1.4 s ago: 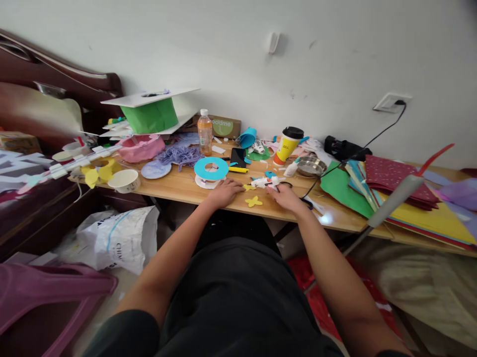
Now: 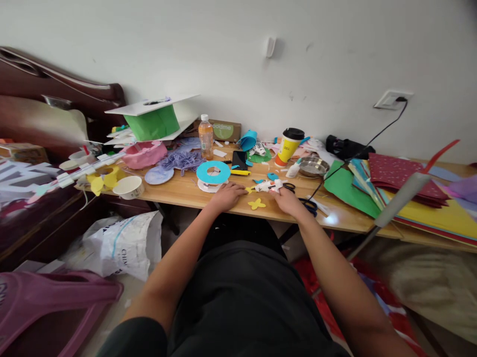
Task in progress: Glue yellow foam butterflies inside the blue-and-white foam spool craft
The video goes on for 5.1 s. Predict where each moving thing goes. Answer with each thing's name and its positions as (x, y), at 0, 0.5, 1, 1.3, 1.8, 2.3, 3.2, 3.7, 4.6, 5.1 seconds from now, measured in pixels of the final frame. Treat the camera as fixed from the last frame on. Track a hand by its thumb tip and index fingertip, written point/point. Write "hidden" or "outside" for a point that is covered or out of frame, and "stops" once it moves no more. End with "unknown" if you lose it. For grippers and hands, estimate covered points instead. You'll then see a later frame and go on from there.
white hot glue gun: (270, 185) (271, 186) (297, 181) (298, 190) (297, 193) (300, 193) (303, 196) (288, 203) (290, 196) (288, 196)
left hand: (239, 195)/(249, 194) (239, 194)/(249, 193) (239, 193)/(247, 191) (251, 216)/(254, 205) (251, 202)/(251, 204) (252, 195)/(249, 201) (250, 212)/(253, 204) (260, 221)/(260, 208) (253, 198)/(251, 191) (256, 216)/(256, 205)
right hand: (268, 193)/(271, 190) (270, 193)/(272, 191) (292, 184)/(290, 192) (294, 194)/(292, 203) (288, 199)/(288, 197) (289, 199)/(287, 196) (291, 201)/(289, 197) (283, 208)/(280, 204) (287, 197)/(285, 207) (284, 199)/(284, 210)

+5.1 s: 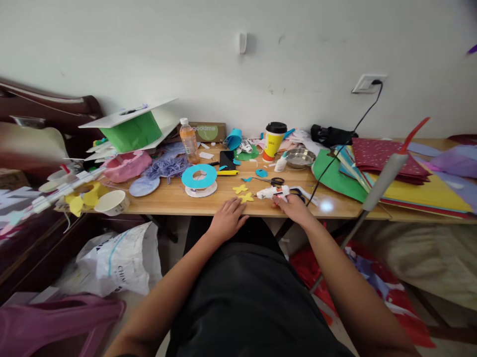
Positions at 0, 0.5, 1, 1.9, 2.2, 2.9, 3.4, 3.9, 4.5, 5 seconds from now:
white hot glue gun: (276, 192) (266, 194) (265, 194) (267, 195) (268, 196) (296, 189) (319, 183) stops
blue-and-white foam spool: (200, 179) (200, 179) (200, 179) (200, 179) (200, 179) (200, 179) (200, 179) (200, 179) (199, 180) (196, 229)
yellow foam butterfly: (246, 197) (246, 198) (246, 200) (245, 200) (245, 199) (246, 203) (246, 203) (245, 204) (245, 204) (267, 194)
left hand: (247, 216)/(246, 205) (250, 217)/(247, 205) (249, 217)/(248, 205) (248, 217)/(247, 205) (248, 217)/(247, 205) (240, 217)/(244, 208) (242, 218)/(244, 212) (212, 209)/(215, 198) (191, 187)/(195, 180) (190, 208)/(193, 203)

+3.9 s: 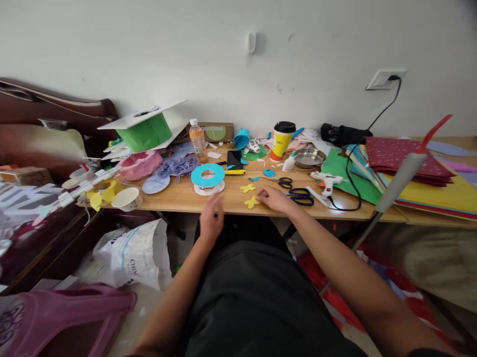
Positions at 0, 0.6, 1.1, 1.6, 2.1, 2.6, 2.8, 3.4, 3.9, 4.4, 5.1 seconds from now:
blue-and-white foam spool: (208, 178) (207, 178) (204, 225) (234, 239) (237, 235) (241, 234) (242, 232) (246, 241) (249, 241) (250, 238) (257, 234)
yellow foam butterfly: (252, 202) (252, 202) (275, 191) (270, 228) (252, 235) (254, 234) (254, 231) (246, 237) stops
left hand: (220, 206)/(223, 195) (200, 185)/(204, 178) (199, 205)/(202, 200) (228, 224)/(230, 217) (215, 213)/(221, 211) (221, 218)/(225, 214) (221, 218)/(223, 214) (239, 243)/(235, 238) (245, 242)/(247, 246) (245, 242)/(246, 247) (248, 241)/(250, 244)
right hand: (255, 197)/(257, 195) (252, 196)/(253, 194) (283, 193)/(288, 193) (284, 227)/(284, 223) (266, 241)/(262, 239) (259, 237)/(255, 234) (255, 233)/(255, 231) (251, 236)/(255, 231) (251, 237)/(254, 233) (271, 227)/(267, 218) (258, 248)/(260, 240)

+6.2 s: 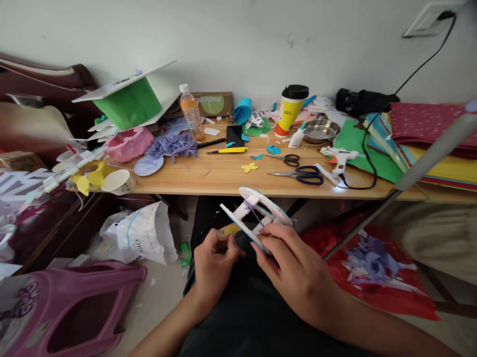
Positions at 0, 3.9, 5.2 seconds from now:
blue-and-white foam spool: (255, 218) hidden (250, 240)
yellow foam butterfly: (232, 229) hidden (250, 235)
right hand: (262, 248)/(257, 243) (279, 255)/(268, 244) (261, 248)/(247, 244)

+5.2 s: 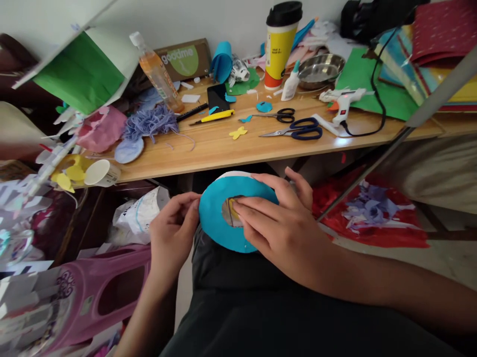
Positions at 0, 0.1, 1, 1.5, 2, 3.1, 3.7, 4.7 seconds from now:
blue-and-white foam spool: (237, 211) (236, 213) (235, 214) (236, 212) (237, 214) (241, 214) (232, 218) (229, 222)
yellow foam butterfly: (235, 206) (232, 210) (233, 214) (233, 212) (231, 213) (235, 212) (230, 215) (228, 220)
left hand: (199, 203)/(200, 199) (208, 207)/(207, 201) (215, 210)/(222, 202) (212, 211)/(224, 201) (179, 201)/(213, 196) (226, 214)/(222, 193) (218, 213)/(220, 200) (224, 220)/(216, 210)
right hand: (248, 218)/(232, 216) (247, 220)/(231, 217) (246, 220)/(235, 215) (244, 218)/(232, 210) (245, 219)/(234, 212) (251, 224)/(236, 212) (261, 225)/(240, 219) (256, 228)/(235, 224)

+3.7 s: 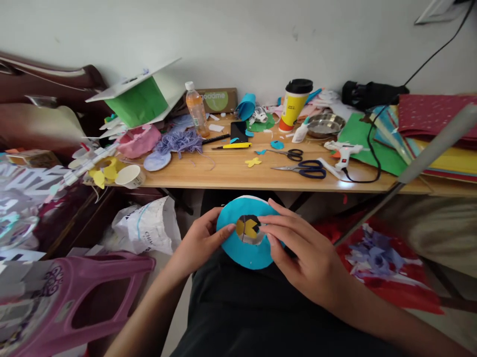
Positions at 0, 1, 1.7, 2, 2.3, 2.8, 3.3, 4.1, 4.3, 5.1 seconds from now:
blue-and-white foam spool: (250, 231) (245, 234) (227, 217) (223, 212) (219, 207) (218, 204) (215, 198) (224, 197) stops
yellow foam butterfly: (247, 228) (245, 232) (225, 216) (220, 211) (218, 206) (215, 204) (214, 198) (224, 197) (225, 197) (230, 197)
yellow foam butterfly: (253, 162) (253, 162) (253, 162) (253, 162) (252, 163) (255, 162) (239, 171) (235, 193) stops
left hand: (237, 225)/(237, 215) (241, 232)/(233, 223) (213, 210)/(214, 212) (210, 206)/(210, 209) (206, 204)/(207, 207) (206, 203)/(207, 207) (207, 205)/(208, 206) (220, 210)/(220, 206) (223, 211)/(222, 206) (228, 213)/(225, 207)
right hand: (275, 239)/(259, 231) (269, 242)/(254, 234) (270, 168)/(264, 166) (258, 162)/(262, 162) (256, 165)/(260, 163) (256, 159)/(261, 161) (248, 169)/(248, 163) (248, 198)/(237, 184) (246, 199)/(235, 186) (245, 199)/(240, 199)

